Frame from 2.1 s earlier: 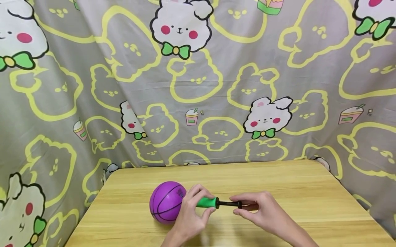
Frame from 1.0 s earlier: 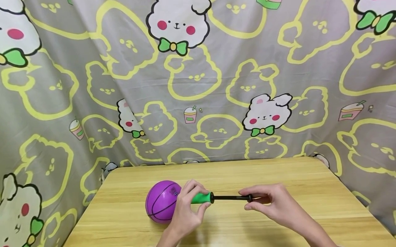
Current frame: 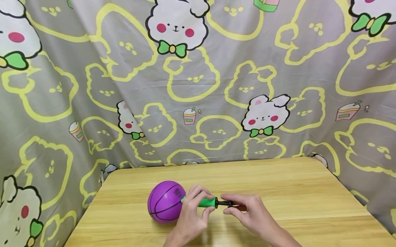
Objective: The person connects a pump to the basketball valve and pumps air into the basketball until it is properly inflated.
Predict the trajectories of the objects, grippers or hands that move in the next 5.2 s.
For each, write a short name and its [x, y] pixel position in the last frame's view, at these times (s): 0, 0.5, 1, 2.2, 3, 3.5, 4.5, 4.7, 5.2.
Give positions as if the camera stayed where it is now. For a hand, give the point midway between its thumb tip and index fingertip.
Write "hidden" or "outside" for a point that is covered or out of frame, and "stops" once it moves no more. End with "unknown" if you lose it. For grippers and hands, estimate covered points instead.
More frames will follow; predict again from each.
green hand pump: [210, 202] [213, 203] [209, 200] [207, 200] [212, 204] [208, 200] [202, 195] [201, 195] [204, 198]
left hand: [216, 206] [218, 207] [215, 204] [213, 203] [219, 209] [213, 204] [207, 198] [206, 198] [210, 201]
right hand: [222, 206] [222, 206] [226, 205] [232, 205] [220, 208] [227, 204] [241, 199] [242, 197] [236, 201]

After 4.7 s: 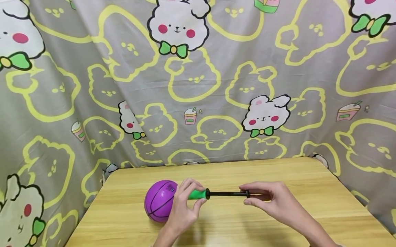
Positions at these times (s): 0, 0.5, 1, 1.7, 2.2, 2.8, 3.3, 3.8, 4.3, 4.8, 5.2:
small purple basketball: [163, 201] [164, 202] [166, 202] [168, 202] [165, 202] [163, 202] [165, 201] [167, 202] [169, 203] [169, 200] [172, 198]
green hand pump: [202, 194] [205, 197] [209, 200] [213, 204] [207, 199] [204, 196] [207, 199] [210, 202] [213, 204] stops
left hand: [207, 197] [211, 200] [216, 205] [218, 208] [212, 202] [210, 199] [213, 203] [217, 205] [219, 208] [215, 203] [187, 201]
right hand: [243, 197] [236, 200] [228, 204] [224, 207] [235, 202] [245, 199] [242, 203] [231, 204] [221, 206] stops

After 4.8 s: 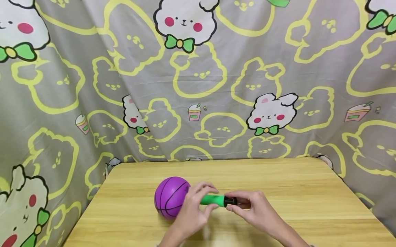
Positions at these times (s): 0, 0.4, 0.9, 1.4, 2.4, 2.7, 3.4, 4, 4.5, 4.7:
small purple basketball: [173, 197] [175, 195] [177, 196] [177, 196] [178, 196] [180, 195] stops
green hand pump: [217, 200] [217, 200] [217, 204] [210, 201] [220, 199] [223, 199] [226, 200] [228, 201] stops
left hand: [218, 201] [190, 197] [189, 197] [188, 195] [189, 195] [190, 195] stops
right hand: [226, 203] [224, 202] [208, 205] [199, 201] [197, 201] [200, 202] [203, 203] [205, 203] stops

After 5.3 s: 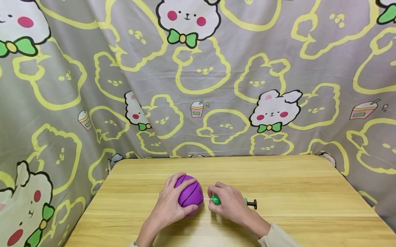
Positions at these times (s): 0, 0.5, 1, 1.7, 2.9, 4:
small purple basketball: [186, 195] [185, 194] [190, 192] [195, 193] [203, 196] [204, 193]
green hand pump: [235, 201] [237, 198] [250, 206] [250, 206] [245, 206] [243, 206]
left hand: [196, 195] [194, 194] [198, 192] [200, 191] [205, 194] [206, 194]
right hand: [212, 203] [220, 194] [237, 193] [244, 196] [241, 197] [239, 199]

